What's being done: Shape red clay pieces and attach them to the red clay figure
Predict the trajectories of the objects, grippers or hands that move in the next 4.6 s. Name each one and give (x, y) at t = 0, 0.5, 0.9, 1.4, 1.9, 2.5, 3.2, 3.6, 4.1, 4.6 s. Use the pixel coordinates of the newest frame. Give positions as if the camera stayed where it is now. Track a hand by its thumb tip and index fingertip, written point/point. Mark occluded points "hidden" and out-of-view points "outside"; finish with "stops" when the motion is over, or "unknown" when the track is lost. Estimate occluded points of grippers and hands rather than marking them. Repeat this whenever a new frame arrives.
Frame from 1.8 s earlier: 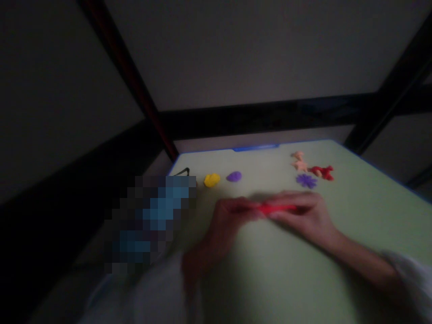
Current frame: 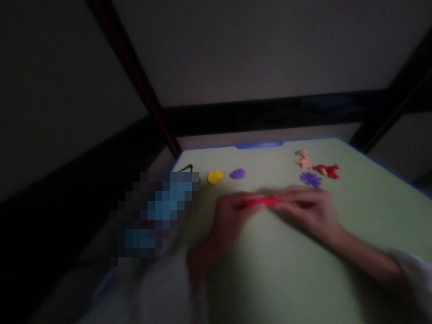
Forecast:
red clay piece: (261, 201) (262, 202) (261, 200) (272, 203) (274, 210) (271, 208) (272, 212) (274, 217) (275, 216) (269, 212)
left hand: (263, 205)/(264, 199) (265, 206)/(264, 200) (268, 207)/(266, 196) (280, 223)/(270, 191) (278, 233)/(260, 178) (275, 227)/(258, 175) (275, 228)/(261, 177) (278, 232)/(266, 182) (279, 232)/(266, 181) (273, 223)/(267, 184)
right hand: (275, 207)/(273, 202) (274, 208)/(271, 204) (274, 201)/(273, 195) (277, 196)/(272, 189) (274, 201)/(269, 188) (272, 218)/(263, 193) (273, 221)/(268, 201) (274, 207)/(269, 196) (273, 206)/(272, 197) (269, 216)/(267, 198)

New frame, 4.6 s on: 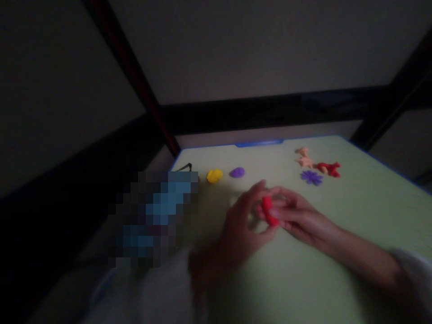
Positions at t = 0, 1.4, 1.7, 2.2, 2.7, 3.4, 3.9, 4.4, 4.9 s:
red clay piece: (269, 212) (268, 198) (266, 208) (271, 210) (270, 211) (270, 213) (271, 214) (273, 210) (267, 203)
left hand: (274, 223)/(267, 183) (255, 197)/(259, 197) (267, 205)/(266, 217) (265, 202)/(261, 224) (265, 201)/(266, 225) (266, 201)/(268, 228) (267, 202)/(270, 229) (267, 202)/(272, 227) (261, 197)/(264, 218)
right hand: (270, 216)/(267, 197) (272, 205)/(270, 198) (270, 214)/(269, 212) (271, 216)/(272, 217) (278, 211)/(275, 213) (273, 205)/(277, 217) (273, 208)/(279, 220) (276, 196)/(282, 215) (288, 173)/(291, 189)

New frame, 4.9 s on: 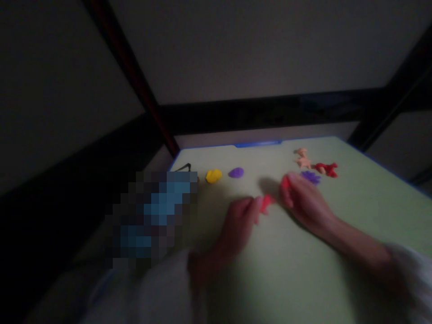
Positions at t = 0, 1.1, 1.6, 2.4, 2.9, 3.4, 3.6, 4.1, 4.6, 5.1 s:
red clay piece: (265, 202) (241, 194) (245, 193) (245, 200) (247, 199) (248, 200) (251, 196) (257, 196) (262, 198) (257, 198)
left hand: (259, 197)/(262, 217) (245, 198)/(248, 192) (247, 203)/(253, 196) (249, 200)/(251, 199) (253, 200)/(253, 196) (254, 200)/(254, 197) (255, 198)/(258, 196) (254, 197)/(261, 194) (258, 199)/(259, 200) (261, 202)/(259, 196)
right hand: (286, 173)/(289, 189) (273, 196)/(269, 190) (275, 189)/(269, 192) (268, 204)/(272, 206) (273, 189)/(271, 197) (270, 196)/(266, 196) (275, 185)/(279, 206) (267, 195)/(272, 203) (266, 199)/(266, 194) (268, 204)/(268, 196)

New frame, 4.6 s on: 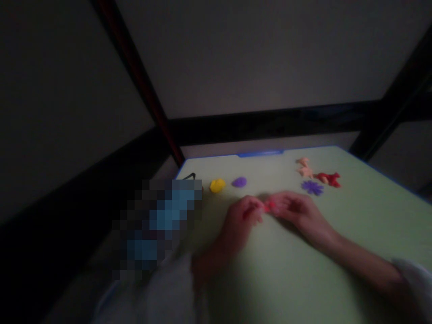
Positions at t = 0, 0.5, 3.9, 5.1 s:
red clay piece: (266, 208) (261, 207) (268, 216) (275, 214)
right hand: (269, 209)/(270, 204) (272, 214)/(271, 205) (263, 222)/(268, 219) (269, 218)/(281, 220)

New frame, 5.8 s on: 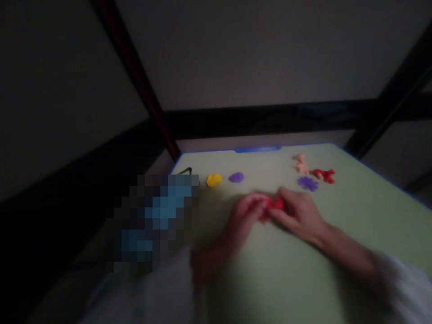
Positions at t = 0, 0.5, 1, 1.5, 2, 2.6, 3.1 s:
red clay piece: (273, 205) (269, 210) (265, 201) (271, 209) (267, 207) (270, 208) (263, 202)
left hand: (265, 203)/(268, 204) (274, 211)/(272, 209) (268, 208)/(266, 198) (276, 216)/(272, 209) (272, 213)/(264, 198) (272, 213)/(268, 206) (264, 208)/(260, 202)
right hand: (266, 209)/(279, 212) (270, 205)/(279, 217) (276, 192)/(283, 208) (271, 200)/(283, 214) (272, 193)/(282, 209) (271, 199)/(281, 213) (277, 183)/(282, 196)

